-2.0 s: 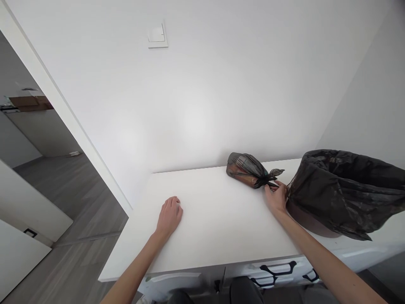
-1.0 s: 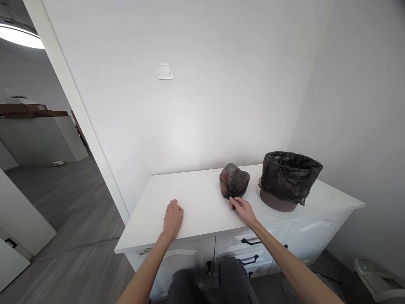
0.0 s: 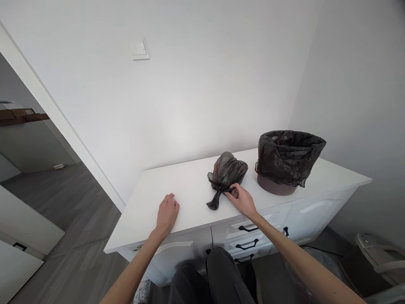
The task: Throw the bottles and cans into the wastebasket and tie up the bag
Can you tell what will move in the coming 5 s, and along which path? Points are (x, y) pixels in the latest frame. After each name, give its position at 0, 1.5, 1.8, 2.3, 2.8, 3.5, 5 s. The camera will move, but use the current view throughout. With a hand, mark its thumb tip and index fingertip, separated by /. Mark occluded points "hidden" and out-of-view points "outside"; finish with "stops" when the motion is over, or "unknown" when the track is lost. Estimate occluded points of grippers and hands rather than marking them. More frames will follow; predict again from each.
loose black plastic bag: (228, 173) (227, 175) (227, 174) (225, 174) (221, 175) (221, 177) (223, 179)
left hand: (175, 202)/(176, 196) (206, 186)/(206, 190) (206, 185)/(205, 188) (216, 192)/(215, 190) (206, 187)/(205, 188) (203, 189)/(199, 185) (216, 197)/(216, 197)
right hand: (226, 192)/(230, 191) (232, 189)/(236, 193) (232, 188)/(236, 192) (229, 193)/(230, 184) (215, 196)/(217, 194) (223, 203)/(223, 196) (232, 206)/(233, 208)

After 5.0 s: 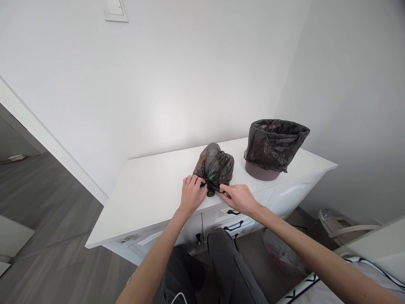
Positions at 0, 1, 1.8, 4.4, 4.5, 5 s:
loose black plastic bag: (213, 167) (213, 175) (211, 181) stops
left hand: (206, 185)/(206, 185) (183, 175)/(187, 183) (171, 168)/(160, 162) (126, 166)/(114, 166) (128, 169)/(118, 170) (202, 199)/(201, 203)
right hand: (222, 193)/(223, 195) (240, 207)/(244, 210) (225, 231)/(234, 227) (238, 180)/(237, 179) stops

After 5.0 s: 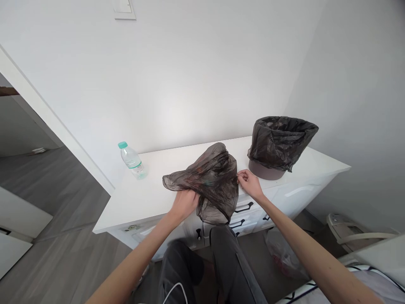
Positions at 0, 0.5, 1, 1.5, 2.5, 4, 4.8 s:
clear bottle with teal cap: hidden hidden (146, 202) (121, 173) (122, 168) stops
left hand: (200, 194)/(199, 198) (207, 185)/(208, 180) (122, 199)/(117, 189) (113, 159)/(108, 156) (170, 198)/(165, 201) (204, 170)/(206, 168) (200, 190)/(198, 185)

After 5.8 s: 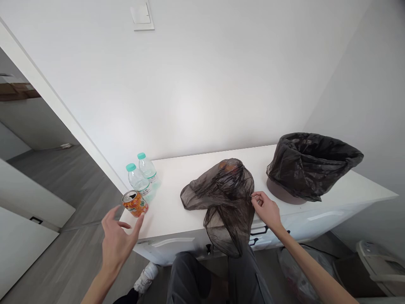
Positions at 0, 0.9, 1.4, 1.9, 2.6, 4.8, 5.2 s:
loose black plastic bag: (223, 198) (230, 183) (220, 195) (212, 201) (224, 196) (215, 214) (228, 203)
orange can with silver end: hidden hidden hidden hidden (163, 201) (159, 182) (159, 182)
right hand: (255, 199)/(254, 197) (237, 219)/(234, 199) (242, 186)/(241, 174) (231, 200)/(228, 189) (240, 196)/(239, 185) (240, 189)/(243, 185) (267, 180)/(272, 178)

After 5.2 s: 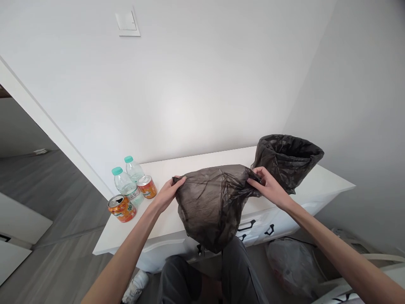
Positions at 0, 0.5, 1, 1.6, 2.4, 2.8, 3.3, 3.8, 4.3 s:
loose black plastic bag: (214, 203) (197, 205) (206, 210) (202, 209) (203, 195) (198, 194) (205, 211) (183, 213) (177, 210)
left hand: (186, 180)/(188, 183) (181, 167)/(173, 156) (189, 212)/(193, 197) (174, 229)/(185, 225) (198, 202)/(196, 194) (220, 199)/(220, 188) (192, 199)/(193, 191) (180, 235)/(188, 233) (181, 233)/(185, 223)
right hand: (247, 178)/(252, 177) (238, 188)/(240, 184) (246, 198)/(242, 184) (241, 219)/(233, 206) (234, 194)/(236, 199) (235, 198)/(236, 193) (235, 224)/(239, 232) (179, 195)/(175, 199) (179, 210)/(180, 199)

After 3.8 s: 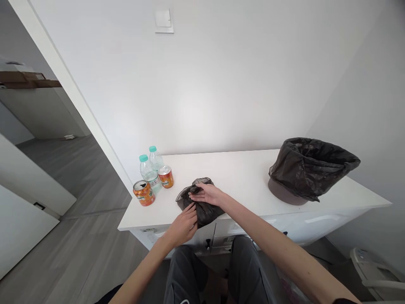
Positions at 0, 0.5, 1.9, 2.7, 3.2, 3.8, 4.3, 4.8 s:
loose black plastic bag: (199, 203) (195, 198) (201, 205) (239, 175) (254, 162) stops
wastebasket with black liner: (308, 170) (308, 170) (308, 170) (308, 170) (308, 170) (308, 170) (301, 167) (238, 167)
left hand: (196, 222)/(203, 221) (197, 220)/(201, 211) (184, 211)/(183, 197) (183, 199)/(183, 197) (183, 197)/(183, 196) (180, 200)/(181, 198) stops
right hand: (196, 185)/(193, 188) (198, 198)/(198, 189) (192, 213)/(191, 200) (225, 186)/(226, 177) (241, 168)/(240, 166) (249, 187)/(244, 173) (309, 163)/(309, 158) (250, 165)/(248, 161)

